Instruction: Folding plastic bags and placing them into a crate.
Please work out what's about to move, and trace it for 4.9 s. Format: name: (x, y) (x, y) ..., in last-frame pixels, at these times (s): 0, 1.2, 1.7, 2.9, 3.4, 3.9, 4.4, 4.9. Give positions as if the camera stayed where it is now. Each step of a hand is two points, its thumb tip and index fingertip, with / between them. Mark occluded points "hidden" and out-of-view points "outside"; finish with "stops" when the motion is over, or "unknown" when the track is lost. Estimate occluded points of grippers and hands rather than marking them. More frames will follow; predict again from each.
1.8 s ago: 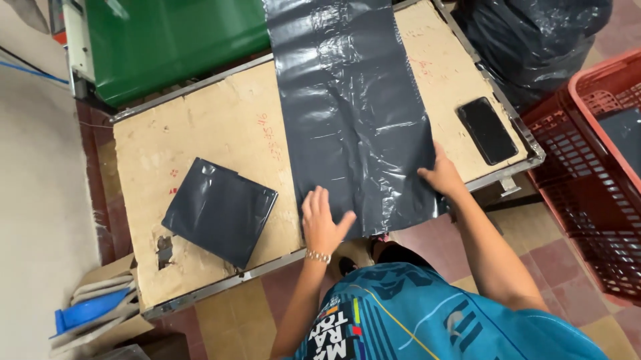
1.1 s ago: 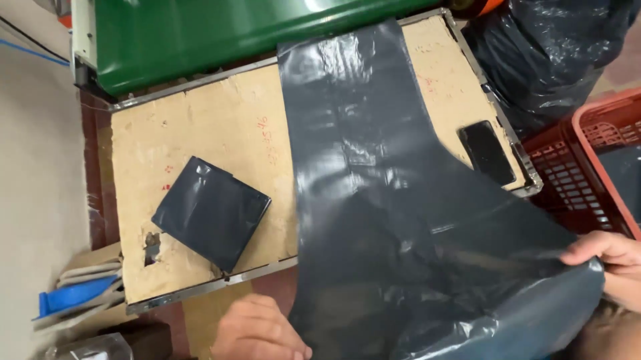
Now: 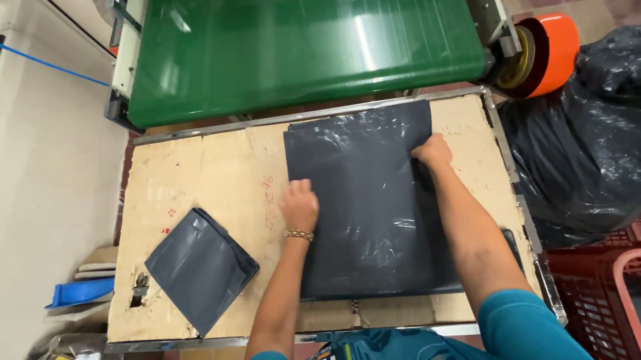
dark gray plastic bag: (369, 203) (369, 248) (378, 260) (297, 269) (200, 262) (195, 283) (485, 339) outside
left hand: (312, 198)/(308, 189) (307, 249)/(290, 234) (361, 318)/(352, 311) (235, 280)/(219, 269) (177, 234)/(164, 231) (198, 247)/(191, 235) (494, 298)/(484, 238) outside
right hand: (411, 156)/(433, 143) (459, 288)/(442, 263) (367, 322)/(357, 305) (349, 293)/(346, 282) (222, 287)/(228, 277) (204, 281)/(231, 233) (526, 353)/(526, 343) outside

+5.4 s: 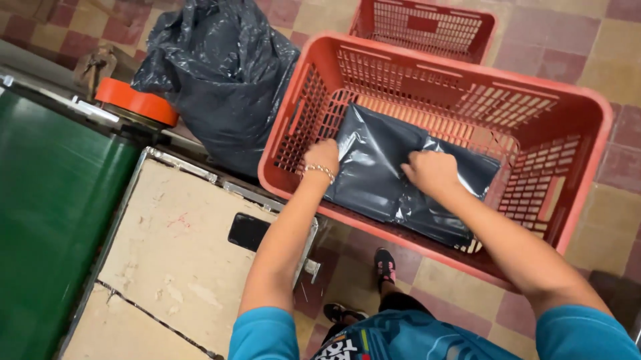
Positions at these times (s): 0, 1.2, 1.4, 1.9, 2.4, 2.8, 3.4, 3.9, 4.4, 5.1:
dark gray plastic bag: hidden outside outside outside (164, 285) stops
left hand: (335, 158)/(330, 154) outside outside outside outside outside outside outside outside outside
right hand: (403, 170)/(416, 170) (106, 258)/(105, 267) (103, 246)/(114, 248) (175, 328)/(183, 327) outside outside outside outside outside/(66, 348) outside

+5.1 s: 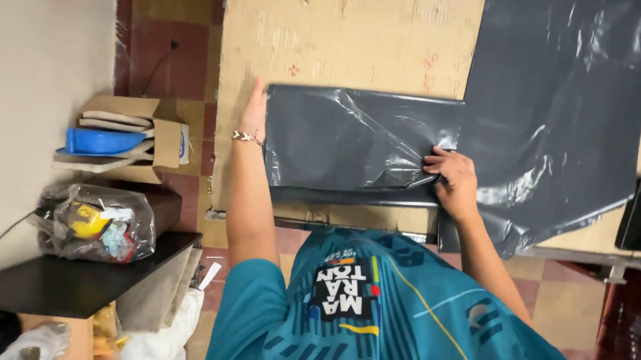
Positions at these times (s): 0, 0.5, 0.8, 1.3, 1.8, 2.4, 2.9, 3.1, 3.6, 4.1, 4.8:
dark gray plastic bag: (359, 143) (358, 163) (362, 161) (364, 187) (357, 165) (324, 159) stops
dark gray plastic bag: (556, 105) (556, 105) (556, 105) (556, 105) (556, 105) (525, 125) (553, 137) (552, 141) (577, 131) outside (506, 130)
left hand: (258, 85)/(276, 86) (299, 157)/(288, 146) (302, 201)/(296, 204) (339, 130)/(344, 168) (313, 143)/(298, 131) (460, 202)/(443, 195) (448, 213)/(459, 200) (444, 213)/(457, 199) (495, 209)/(500, 197) outside (479, 64)/(457, 59)
right hand: (426, 173)/(425, 171) (407, 210)/(405, 183) (341, 214)/(333, 189) (384, 228)/(381, 233) (451, 214)/(444, 208) (610, 171)/(637, 172) (627, 218)/outside outside outside outside (614, 95)/(613, 98)

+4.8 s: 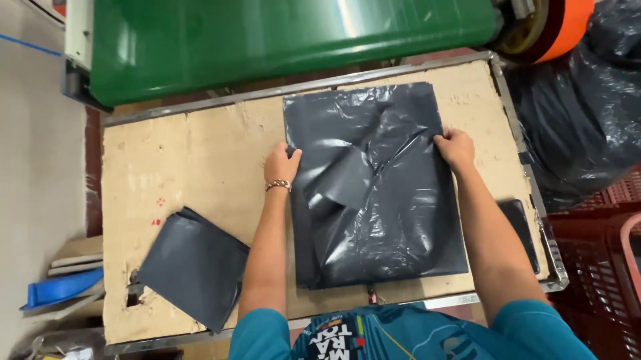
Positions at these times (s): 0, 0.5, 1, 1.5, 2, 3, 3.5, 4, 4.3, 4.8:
dark gray plastic bag: (373, 187) (369, 177) (370, 173) (374, 193) (376, 199) (370, 176) (371, 179) (380, 229) (377, 235) (382, 235)
left hand: (302, 152)/(289, 151) (314, 149)/(312, 145) (323, 227)/(303, 240) (310, 277)/(309, 281) (302, 282)/(303, 281) (383, 205)/(375, 179) (380, 196)/(377, 184) (305, 227)/(333, 194) (288, 227)/(285, 213) (305, 281)/(312, 277)
right hand: (436, 139)/(439, 141) (433, 136)/(439, 132) (432, 141)/(443, 139) (445, 226)/(454, 219) (456, 245)/(463, 232) (432, 159)/(456, 140) (415, 122)/(430, 118) (445, 217)/(445, 210) (451, 258)/(443, 237) (457, 273)/(449, 266)

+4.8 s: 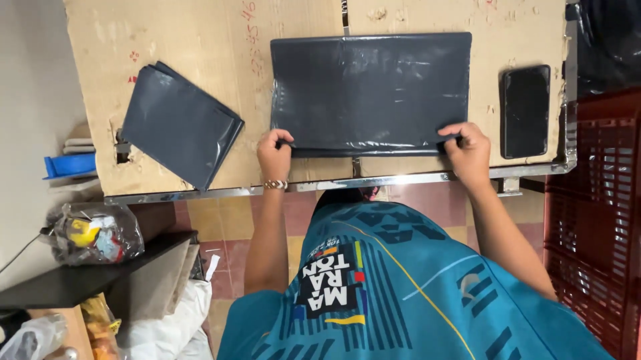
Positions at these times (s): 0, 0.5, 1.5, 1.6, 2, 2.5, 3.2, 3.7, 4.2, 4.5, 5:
dark gray plastic bag: (370, 95) (373, 99) (400, 111) (398, 113) (363, 137) (149, 131) (150, 123) (202, 143) outside outside outside
left hand: (284, 146)/(291, 141) (308, 153)/(305, 158) (350, 94)/(336, 100) (355, 90)/(338, 89) (340, 132)/(317, 125) (127, 102)/(115, 102) (157, 102)/(126, 80) (207, 114)/(192, 96) outside outside outside
right hand: (448, 143)/(440, 134) (367, 164)/(356, 135) (425, 151)/(429, 159) (426, 152)/(430, 154) (395, 159)/(400, 141) (190, 153)/(195, 137) (164, 187)/(150, 162) (224, 130)/(227, 98) outside outside outside

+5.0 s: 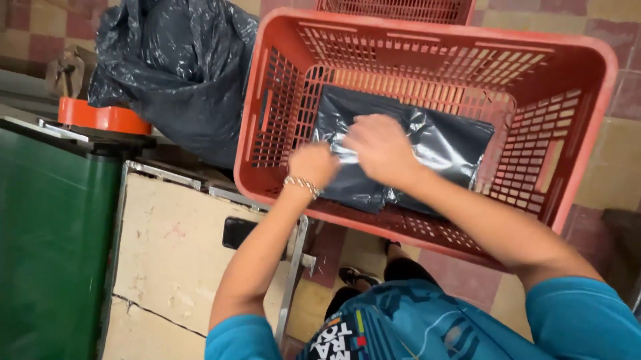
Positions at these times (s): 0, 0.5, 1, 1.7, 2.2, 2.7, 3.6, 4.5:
dark gray plastic bag: (356, 148) (334, 160) (235, 247) hidden hidden hidden hidden hidden
dark gray plastic bag: hidden hidden hidden (45, 289) (159, 308) stops
left hand: (329, 159)/(319, 155) (363, 201)/(340, 201) outside/(134, 359) outside outside outside outside outside
right hand: (360, 134)/(357, 116) (330, 131)/(323, 112) (148, 296)/(143, 295) (95, 304)/(112, 292) outside outside outside outside

